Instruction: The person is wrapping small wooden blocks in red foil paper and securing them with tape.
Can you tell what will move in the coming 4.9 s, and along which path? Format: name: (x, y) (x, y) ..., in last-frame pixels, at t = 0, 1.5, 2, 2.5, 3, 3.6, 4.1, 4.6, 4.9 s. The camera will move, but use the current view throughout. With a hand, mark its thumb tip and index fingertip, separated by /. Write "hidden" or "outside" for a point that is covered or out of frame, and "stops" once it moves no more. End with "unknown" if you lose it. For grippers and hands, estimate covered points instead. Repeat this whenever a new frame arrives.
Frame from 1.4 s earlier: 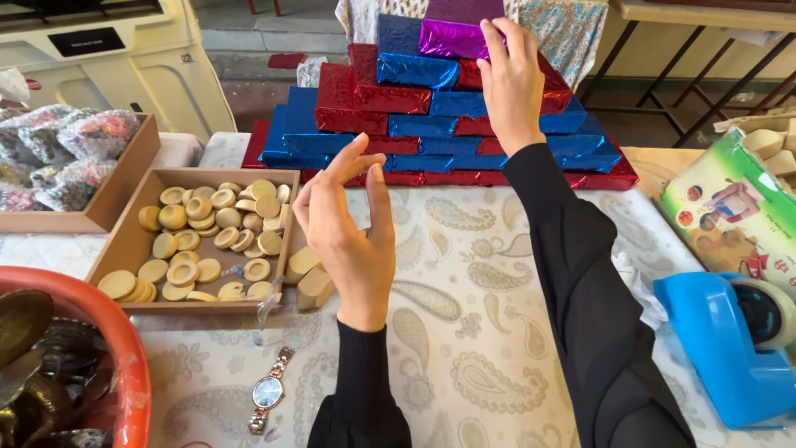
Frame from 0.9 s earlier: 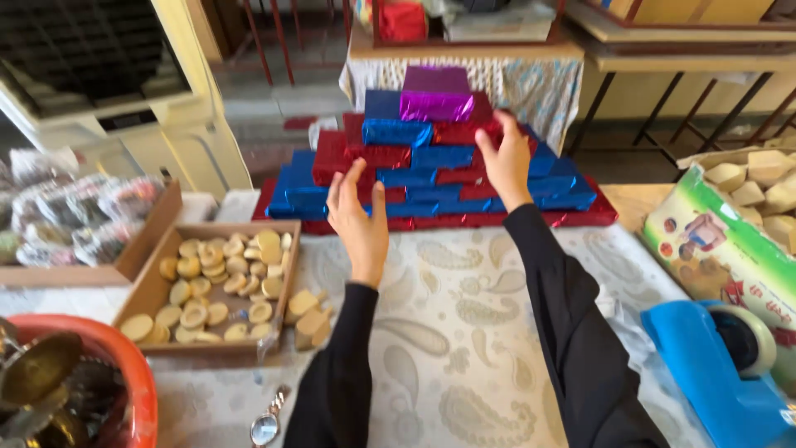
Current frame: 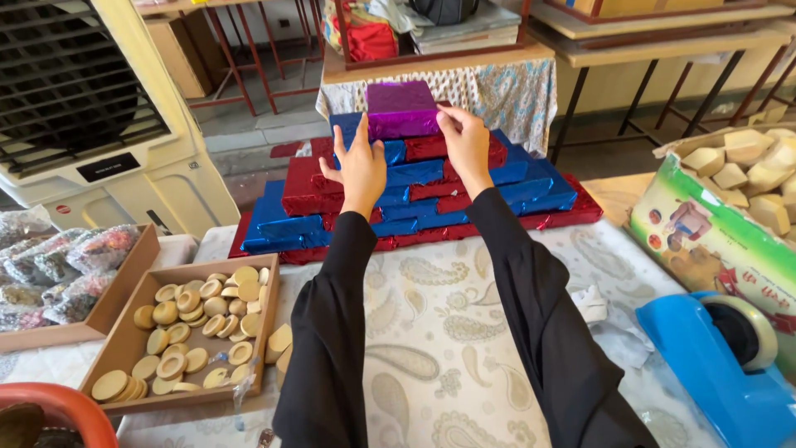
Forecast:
purple foil-wrapped box: (402, 108) (417, 264) stops
white cloth rag: (607, 321) (607, 321) outside outside outside outside outside outside outside
yellowish wooden spinning top: (280, 340) (280, 340) (280, 340) hidden hidden outside outside outside outside
pale wooden spinning top: (284, 363) (284, 363) (284, 363) hidden hidden hidden outside outside outside
left hand: (380, 146)/(364, 116) outside outside (328, 371)/(307, 336) outside outside outside outside/(424, 435) outside
right hand: (438, 112)/(438, 104) (518, 351)/(522, 313) outside outside outside outside outside/(485, 447) outside outside

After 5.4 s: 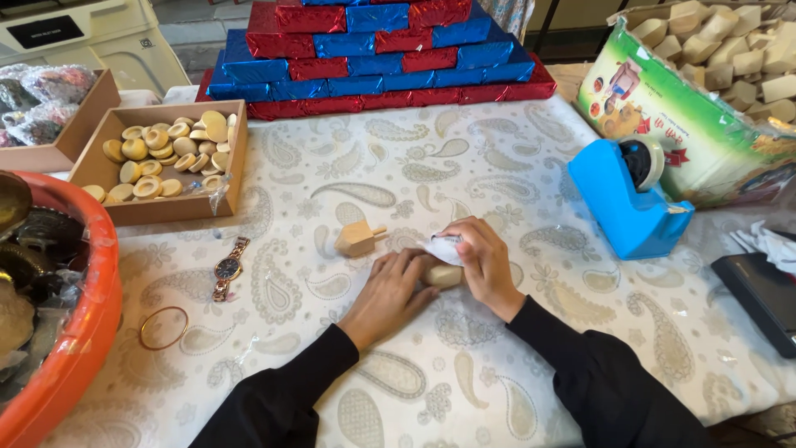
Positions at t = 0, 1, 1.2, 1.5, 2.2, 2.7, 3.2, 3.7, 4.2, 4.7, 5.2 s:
white cloth rag: (445, 249) (428, 247) (429, 253) (446, 243) (446, 236) (429, 250) (445, 258) (458, 247) (419, 268) (424, 263) (445, 252)
left hand: (436, 295)/(429, 262) (424, 279)/(411, 254) (434, 290)/(411, 253) (438, 295)/(426, 257) (441, 296)/(434, 264) (419, 277)/(409, 256) (426, 287)/(414, 270) (440, 300)/(430, 261) (415, 276)/(404, 261) (413, 272)/(408, 254) (438, 301)/(410, 256)
right hand: (448, 244)/(447, 243) (427, 258)/(416, 239) (433, 258)/(421, 239) (435, 247)/(436, 231) (444, 239)/(435, 223) (427, 270)/(418, 246) (437, 274)/(448, 247) (437, 248)/(457, 251) (420, 267)/(406, 251) (421, 272)/(414, 239) (438, 249)/(431, 249)

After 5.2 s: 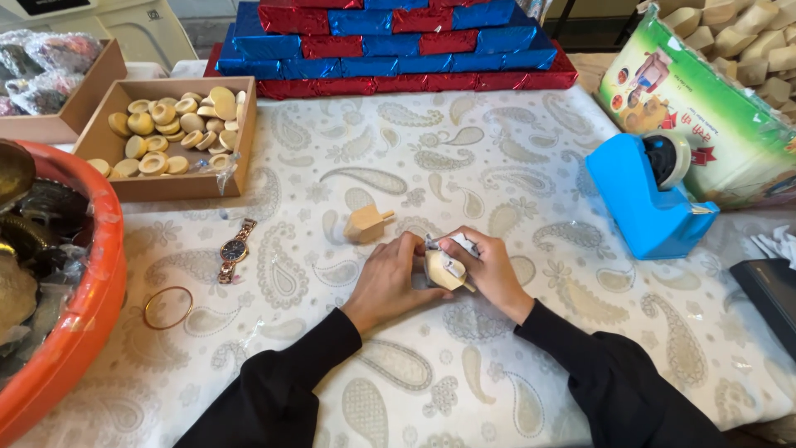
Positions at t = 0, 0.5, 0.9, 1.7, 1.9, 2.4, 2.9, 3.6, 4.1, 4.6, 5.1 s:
white cloth rag: (458, 245) (451, 245) (449, 250) (471, 230) (425, 253) (454, 242) (442, 257) (439, 260) (449, 247) (436, 255) (449, 253)
yellowish wooden spinning top: (445, 269) (430, 239) (426, 236) (452, 262) (448, 264) (440, 268) (437, 272) hidden hidden hidden (453, 271)
left hand: (448, 295)/(422, 247) (418, 262)/(417, 223) (422, 274)/(423, 226) (427, 265)/(426, 219) (416, 264)/(418, 215) (423, 254)/(420, 226) (422, 254)/(423, 241) (424, 260)/(419, 253) (423, 254)/(419, 253) (422, 254)/(415, 257) (429, 270)/(428, 254)
right hand: (450, 242)/(443, 241) (440, 259)/(438, 229) (440, 258)/(443, 244) (468, 233)/(463, 211) (430, 269)/(422, 234) (445, 249)/(443, 230) (434, 265)/(431, 239) (434, 262)/(429, 247) (450, 247)/(451, 213) (430, 273)/(424, 229) (440, 250)/(443, 246)

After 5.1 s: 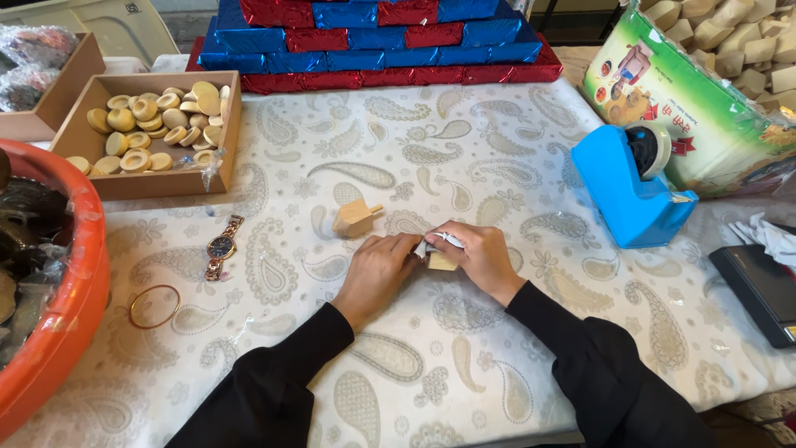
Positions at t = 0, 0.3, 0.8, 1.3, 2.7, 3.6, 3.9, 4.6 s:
white cloth rag: (438, 243) (429, 247) (428, 248) (421, 242) (441, 253) (449, 244) (435, 260) (428, 256)
yellowish wooden spinning top: (442, 260) (438, 261) (433, 263) hidden hidden (373, 190) (316, 188) (322, 186)
pale wooden spinning top: (353, 218) (353, 218) (353, 218) (353, 218) (353, 218) (353, 218) (353, 218) (414, 255)
left hand: (418, 260)/(417, 244) (407, 254)/(412, 228) (411, 251)/(419, 226) (401, 252)/(407, 219) (414, 256)/(412, 244) (351, 205)/(343, 206) (303, 200)/(287, 190) (402, 250)/(404, 231)
right hand: (429, 240)/(432, 236) (432, 247)/(438, 228) (421, 249)/(432, 239) (424, 273)/(425, 237) (440, 250)/(440, 228) (455, 207)/(465, 225) (433, 226)/(444, 236) (424, 261)/(435, 224)

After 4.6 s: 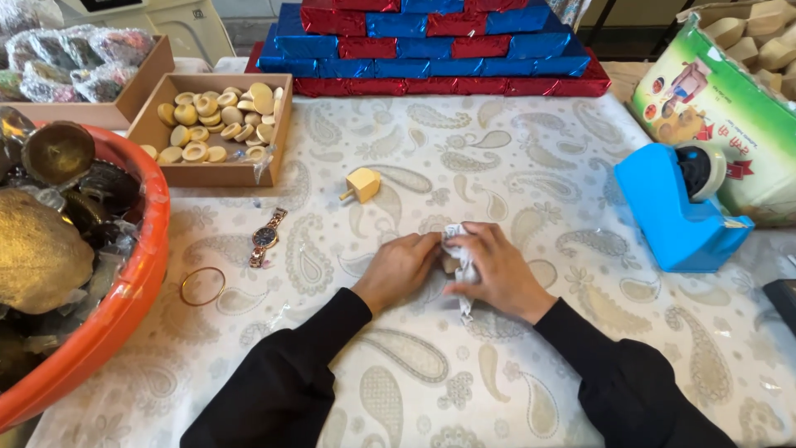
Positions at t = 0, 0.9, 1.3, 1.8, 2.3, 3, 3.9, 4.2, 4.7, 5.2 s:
white cloth rag: (461, 261) (477, 238) (466, 259) (465, 251) (481, 266) (470, 266) (462, 263) (469, 261) (483, 254) (469, 255)
pale wooden spinning top: (449, 259) (455, 248) (455, 257) (461, 258) (468, 260) hidden (454, 261) (461, 266) (473, 275) hidden
left hand: (436, 254)/(440, 235) (444, 267)/(439, 230) (438, 258)/(437, 243) (441, 265)/(441, 252) (447, 268)/(444, 256) (447, 274)/(443, 264) (441, 262)/(434, 255) (445, 267)/(441, 256) (448, 269)/(444, 259) (437, 261)/(438, 250)
right hand: (457, 267)/(471, 230) (476, 237)/(479, 213) (459, 255)/(448, 236) (451, 272)/(448, 233) (460, 255)/(491, 251) (458, 259)/(468, 251) (444, 281)/(451, 241) (454, 257)/(471, 250) (470, 242)/(488, 242) (447, 278)/(458, 241)

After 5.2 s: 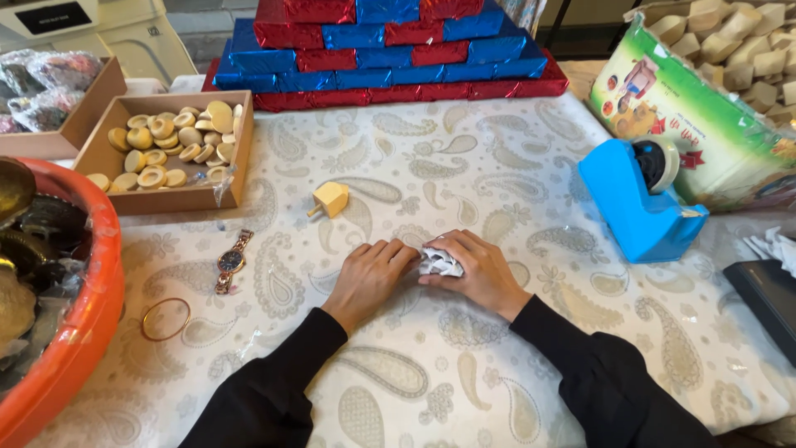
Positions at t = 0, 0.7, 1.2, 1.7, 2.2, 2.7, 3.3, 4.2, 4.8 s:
white cloth rag: (439, 261) (433, 254) (457, 245) (439, 244) (436, 257) (442, 269) (433, 270) (437, 275) (479, 257)
pale wooden spinning top: hidden hidden (436, 262) (437, 266) (434, 271) (430, 277) hidden hidden (443, 267)
right hand: (420, 286)/(428, 248) (427, 279)/(416, 246) (446, 240)/(445, 233) (432, 246)/(422, 243) (426, 271)/(420, 247) (421, 267)/(428, 250) (416, 286)/(421, 250) (425, 279)/(421, 255) (468, 233)/(478, 239)

